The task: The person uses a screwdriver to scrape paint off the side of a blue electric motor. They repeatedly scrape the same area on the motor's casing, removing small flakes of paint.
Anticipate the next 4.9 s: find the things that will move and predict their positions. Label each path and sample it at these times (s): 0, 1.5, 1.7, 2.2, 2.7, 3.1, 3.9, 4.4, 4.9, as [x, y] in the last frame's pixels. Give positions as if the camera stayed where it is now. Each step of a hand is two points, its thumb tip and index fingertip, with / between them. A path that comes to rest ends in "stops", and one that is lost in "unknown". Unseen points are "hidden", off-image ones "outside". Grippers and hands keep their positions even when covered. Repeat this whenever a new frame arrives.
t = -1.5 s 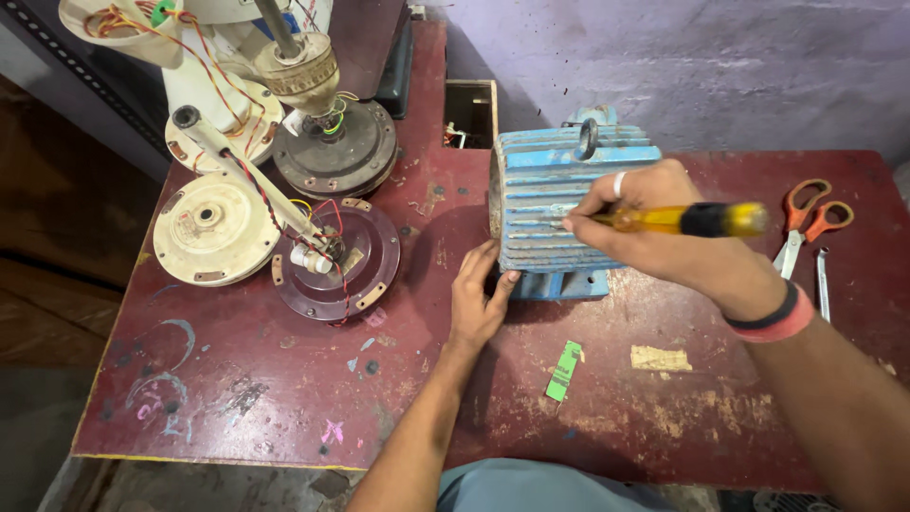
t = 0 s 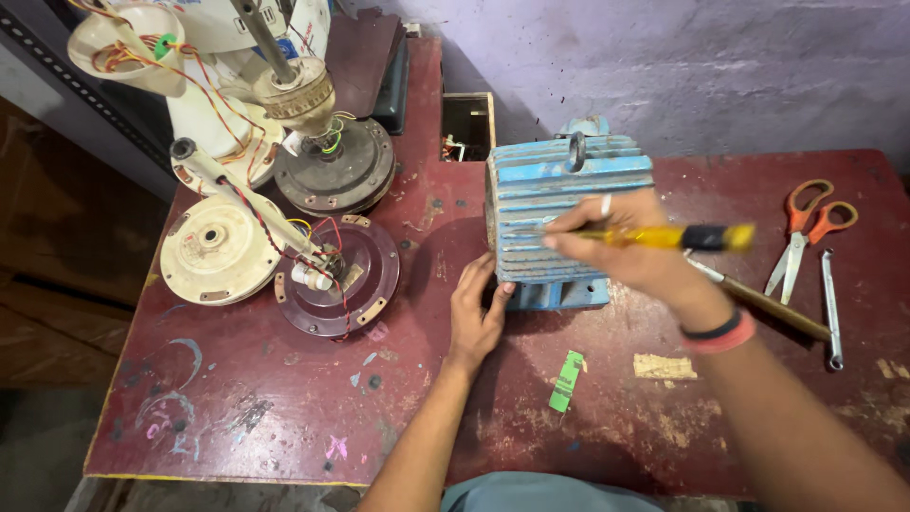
yellow screwdriver with black tape: [640, 236] [646, 266] [620, 278] [557, 350] [604, 325] [389, 206] [407, 222] [415, 220] [425, 214]
left hand: [513, 281]/[499, 258] [511, 279]/[497, 259] [511, 280]/[499, 258] [506, 290]/[484, 261] [526, 311]/[530, 274] [434, 253]/[465, 253] [461, 229]/[458, 219] [467, 223]/[455, 219] [475, 220]/[463, 215]
right hand: [551, 243]/[549, 233] [563, 251]/[560, 240] [560, 257]/[558, 248] [511, 307]/[516, 291] [526, 306]/[541, 297] [732, 226]/[718, 247] [653, 237]/[661, 247] [650, 240]/[660, 253] [652, 240]/[661, 255]

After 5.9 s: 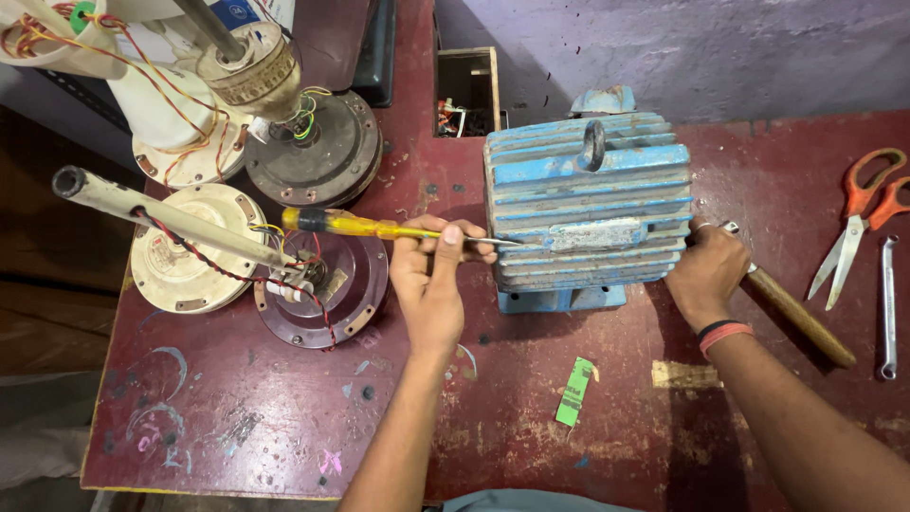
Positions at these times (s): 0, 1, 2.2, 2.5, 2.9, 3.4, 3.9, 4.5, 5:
yellow screwdriver with black tape: [398, 230] [393, 236] [409, 256] [418, 264] [412, 257] [382, 268] [417, 272] [393, 237] [412, 243]
left hand: [449, 228]/[446, 228] [453, 233]/[443, 228] [472, 248]/[464, 244] [475, 255]/[465, 250] [473, 250]/[463, 243] [455, 255]/[442, 249] [475, 256]/[461, 251] [454, 235]/[451, 233] [467, 239]/[462, 236]

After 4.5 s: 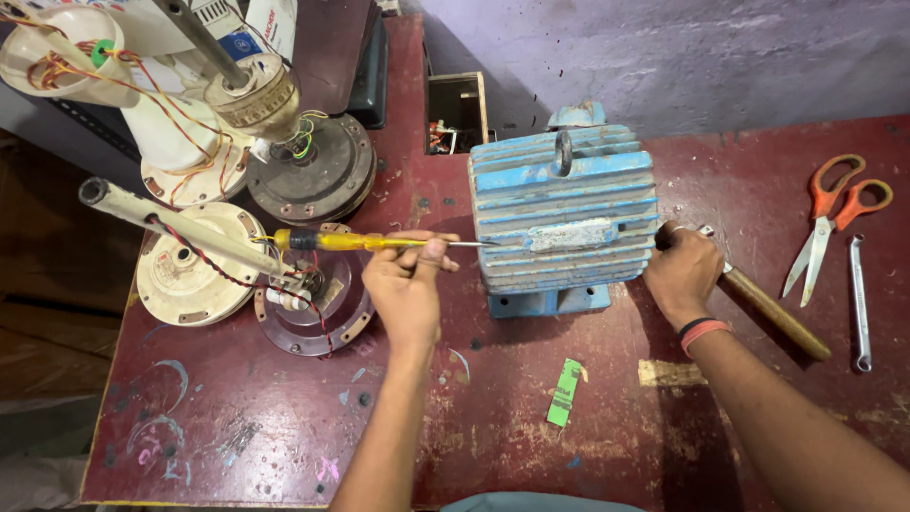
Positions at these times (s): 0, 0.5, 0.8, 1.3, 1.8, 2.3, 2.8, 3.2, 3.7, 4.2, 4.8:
yellow screwdriver with black tape: [384, 242] [403, 247] [393, 244] [403, 251] [363, 283] [335, 323] [383, 317] [410, 304] [403, 292] [403, 250] [389, 238]
left hand: [441, 239]/[438, 237] [454, 242]/[448, 239] [445, 239]/[442, 236] [459, 243]/[454, 243] [417, 263]/[412, 263] [397, 307]/[386, 302] [436, 294]/[437, 281] [460, 274]/[456, 260] [457, 267]/[455, 259] [450, 239]/[452, 237] [430, 231]/[435, 232]

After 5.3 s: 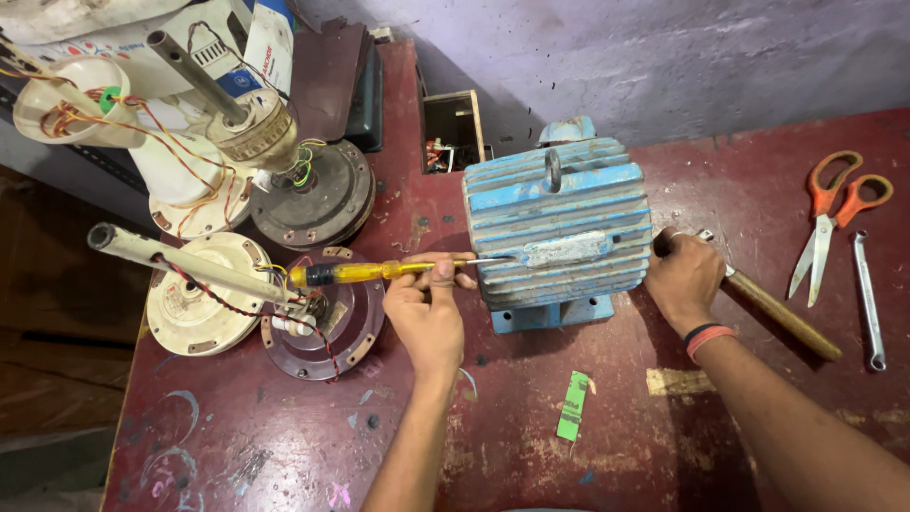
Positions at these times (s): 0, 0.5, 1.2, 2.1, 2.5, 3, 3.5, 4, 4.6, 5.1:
yellow screwdriver with black tape: [398, 269] [387, 267] [385, 277] [389, 298] [376, 297] [405, 296] [389, 260] [405, 266] [371, 294] [371, 337]
left hand: [443, 258]/[448, 262] [434, 257]/[441, 260] [436, 264]/[441, 263] [442, 279]/[442, 271] [432, 276]/[432, 270] [448, 276]/[447, 273] [433, 251]/[438, 254] [443, 256]/[448, 256] [404, 283]/[412, 280] [412, 329]/[416, 330]

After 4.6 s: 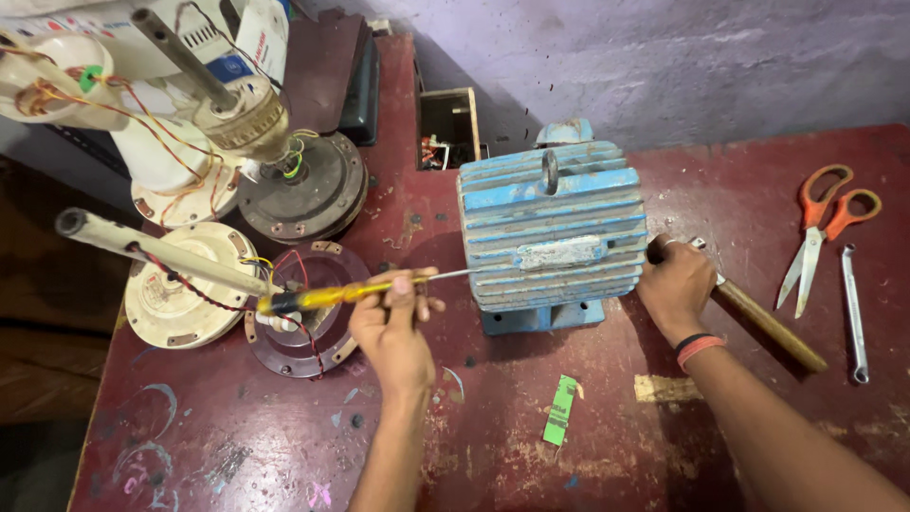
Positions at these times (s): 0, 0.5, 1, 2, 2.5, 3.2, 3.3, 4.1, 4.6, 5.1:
yellow screwdriver with black tape: [367, 287] [364, 331] [382, 322] [587, 388] [829, 294] [842, 251] [834, 250] [808, 229] [800, 233] [801, 237]
left hand: [401, 278]/[409, 275] [407, 325]/[411, 325] [415, 326]/[432, 333] [550, 402]/[552, 375] [433, 313]/[417, 325] [424, 303]/[416, 325] stops
right hand: [643, 249]/[654, 252] [641, 250]/[656, 263] [645, 249]/[660, 262] [566, 408]/[567, 379] [825, 299]/[815, 285] [828, 262]/[821, 246] [836, 263]/[829, 246] [818, 232]/[811, 228] [817, 230]/[809, 223] [801, 237]/[801, 231]

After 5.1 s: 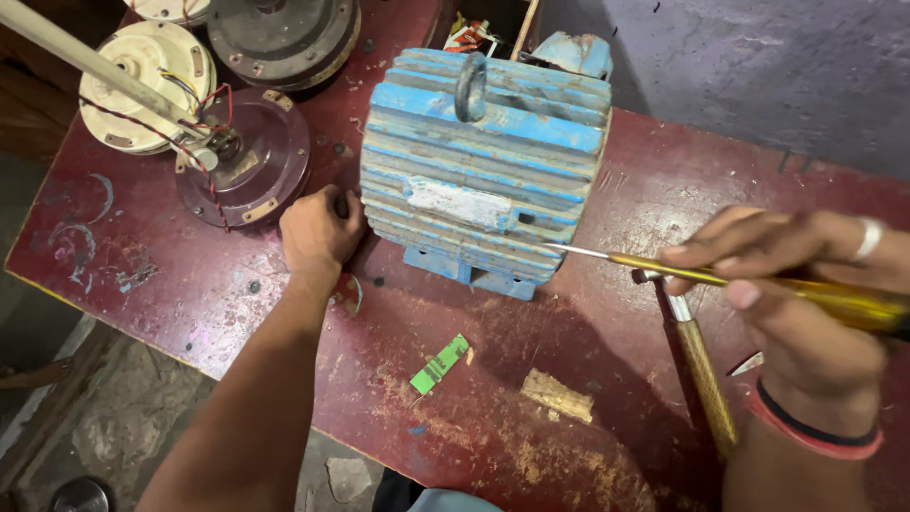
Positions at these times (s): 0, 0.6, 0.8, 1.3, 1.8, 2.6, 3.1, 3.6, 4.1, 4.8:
yellow screwdriver with black tape: [746, 283] [711, 286] [741, 285] [688, 277] [750, 285] [687, 321] [759, 331] [688, 295] [678, 299] [709, 298]
right hand: [746, 283]/[750, 275] [704, 261]/[705, 265] [718, 268]/[715, 280] [681, 263]/[672, 271] [724, 272]/[718, 285] [651, 329]/[649, 311] [682, 316]/[684, 306] [644, 299]/[660, 286] [621, 291]/[636, 281] [649, 277]/[657, 274]

